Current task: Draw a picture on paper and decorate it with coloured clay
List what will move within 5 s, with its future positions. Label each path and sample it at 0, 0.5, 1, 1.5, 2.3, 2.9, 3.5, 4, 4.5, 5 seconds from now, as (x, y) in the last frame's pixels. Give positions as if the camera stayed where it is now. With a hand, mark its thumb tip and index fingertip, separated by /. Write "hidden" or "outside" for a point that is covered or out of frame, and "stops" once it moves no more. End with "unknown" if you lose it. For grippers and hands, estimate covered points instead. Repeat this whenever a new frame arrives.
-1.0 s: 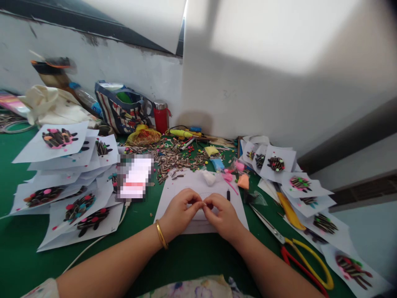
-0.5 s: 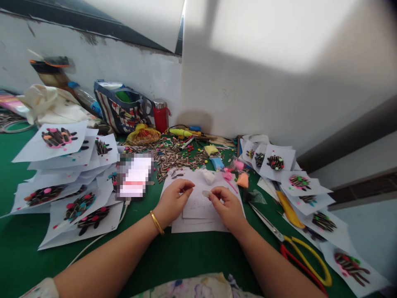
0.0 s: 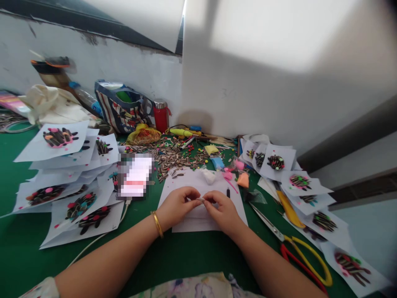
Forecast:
small piece of white clay: (202, 199) (201, 202) (202, 202) (204, 204) (205, 207) (205, 205) (201, 200) (201, 200) (201, 201) (196, 209)
left hand: (201, 202)/(200, 199) (205, 207)/(204, 191) (206, 205)/(204, 194) (206, 205)/(204, 209) (206, 209)/(204, 212) (206, 205)/(205, 209) (204, 203)/(204, 205) (204, 206)/(205, 203) (203, 204)/(201, 204) (188, 208)/(191, 207)
right hand: (205, 202)/(203, 203) (200, 212)/(196, 201) (200, 209)/(197, 200) (201, 211)/(197, 200) (200, 212)/(197, 206) (201, 210)/(199, 202) (205, 204)/(203, 203) (205, 202)/(204, 202) (207, 201)/(204, 201) (201, 206)/(196, 205)

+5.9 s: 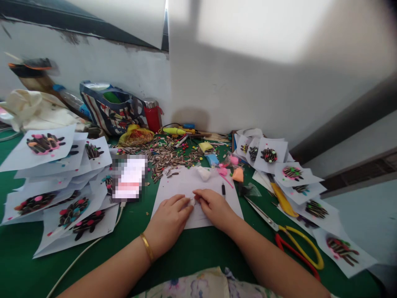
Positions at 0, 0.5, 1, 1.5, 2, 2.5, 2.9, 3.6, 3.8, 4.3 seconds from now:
left hand: (186, 215)/(195, 208) (192, 209)/(191, 210) (192, 208)/(190, 208) (189, 200)/(190, 202) (192, 209)/(191, 210) (192, 214)/(195, 213) (191, 213)/(193, 210) (192, 213)/(194, 213) (190, 212)/(193, 210) (188, 208)/(194, 203)
right hand: (201, 200)/(192, 193) (201, 201)/(194, 198) (200, 200)/(194, 197) (200, 200)/(193, 195) (200, 200)/(193, 195) (200, 201)/(193, 195) (200, 200)/(193, 195) (200, 201)/(193, 196) (202, 200)/(194, 195) (201, 205)/(194, 202)

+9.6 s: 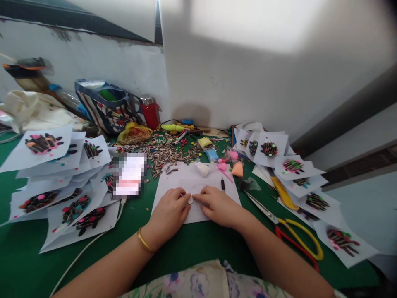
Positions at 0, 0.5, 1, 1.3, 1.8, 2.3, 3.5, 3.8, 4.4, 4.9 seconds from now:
right hand: (204, 207)/(193, 201) (204, 211)/(191, 200) (205, 208)/(194, 202) (205, 208)/(194, 201) (203, 208)/(191, 197) stops

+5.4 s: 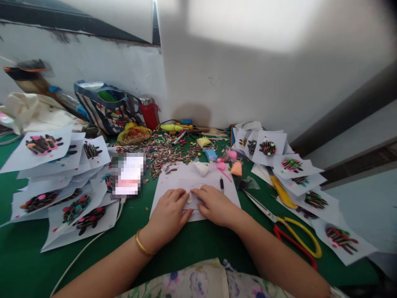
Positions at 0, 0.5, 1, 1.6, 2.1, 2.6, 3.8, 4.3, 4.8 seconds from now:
left hand: (191, 209)/(192, 197) (188, 206)/(191, 198) (188, 210)/(190, 196) (191, 212)/(192, 198) (190, 211)/(192, 196) (190, 210)/(191, 194) (191, 202)/(187, 196) (193, 200)/(188, 193) (193, 197)/(189, 189)
right hand: (200, 205)/(191, 191) (200, 205)/(188, 194) (201, 204)/(190, 191) (201, 205)/(190, 192) (201, 204)/(191, 195) (201, 211)/(190, 200) (204, 209)/(193, 192) stops

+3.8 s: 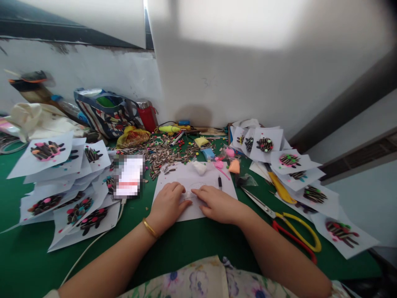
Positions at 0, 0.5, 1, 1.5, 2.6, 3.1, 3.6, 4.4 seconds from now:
left hand: (189, 201)/(185, 195) (191, 198)/(186, 192) (191, 196)/(187, 188) (188, 192)/(186, 186) (186, 201)/(184, 198) stops
right hand: (202, 207)/(191, 191) (202, 206)/(191, 192) (202, 205)/(191, 192) (203, 207)/(190, 195) (202, 213)/(188, 198) (202, 212)/(188, 196) (200, 211)/(185, 198) (198, 214)/(185, 201)

